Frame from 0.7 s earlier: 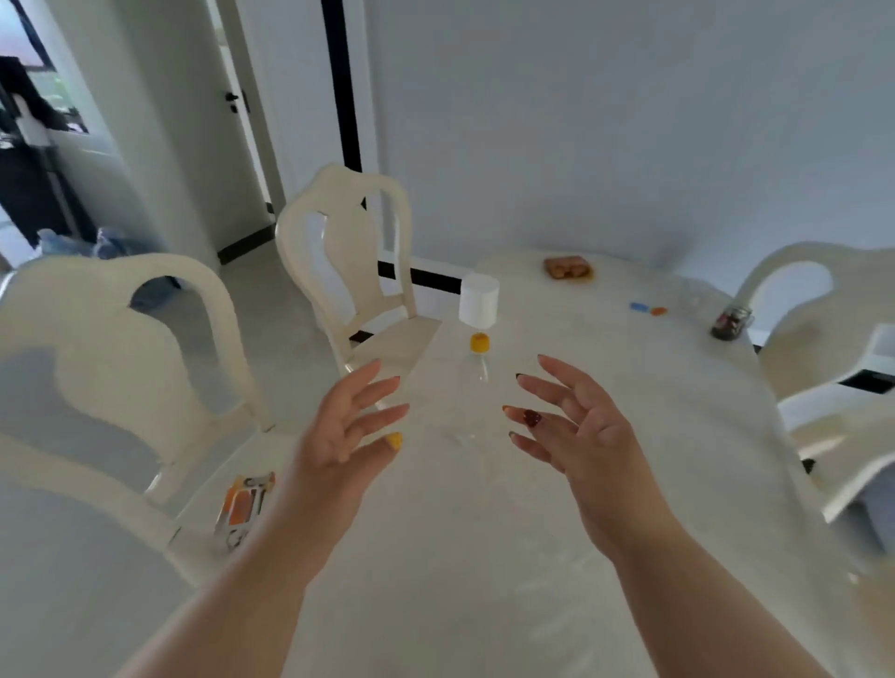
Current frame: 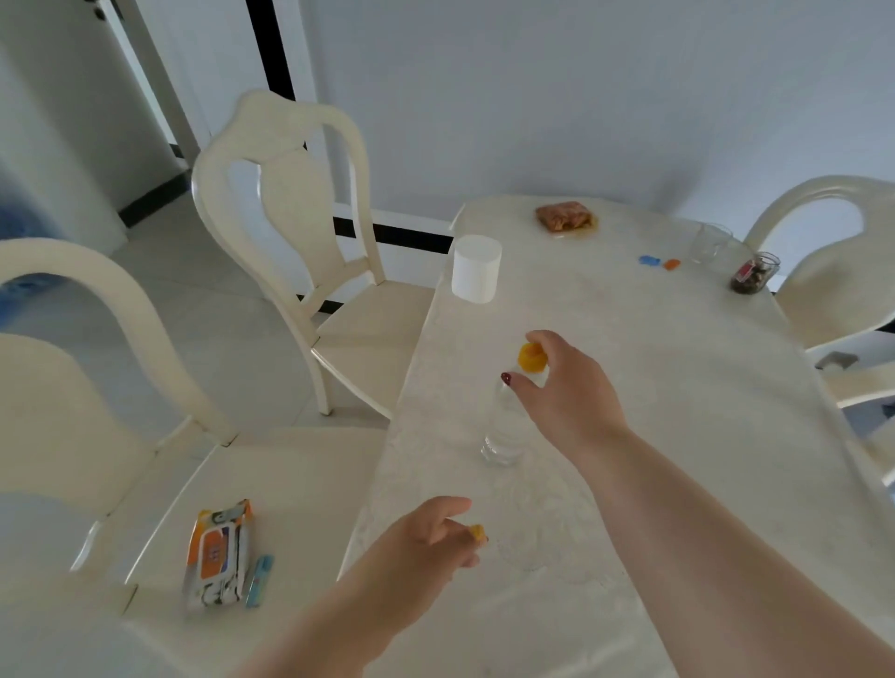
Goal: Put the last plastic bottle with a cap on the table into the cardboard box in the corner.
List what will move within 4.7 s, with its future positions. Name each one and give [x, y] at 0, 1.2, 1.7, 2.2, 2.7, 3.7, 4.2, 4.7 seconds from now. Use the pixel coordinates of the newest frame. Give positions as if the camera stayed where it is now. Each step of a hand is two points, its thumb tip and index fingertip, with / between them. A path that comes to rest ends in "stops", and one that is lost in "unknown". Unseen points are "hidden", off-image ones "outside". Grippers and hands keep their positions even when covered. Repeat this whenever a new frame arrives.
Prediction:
clear plastic bottle with yellow cap: [513, 410] outside hidden hidden hidden outside outside outside
left hand: [480, 531]/[477, 502] [793, 653]/outside unknown

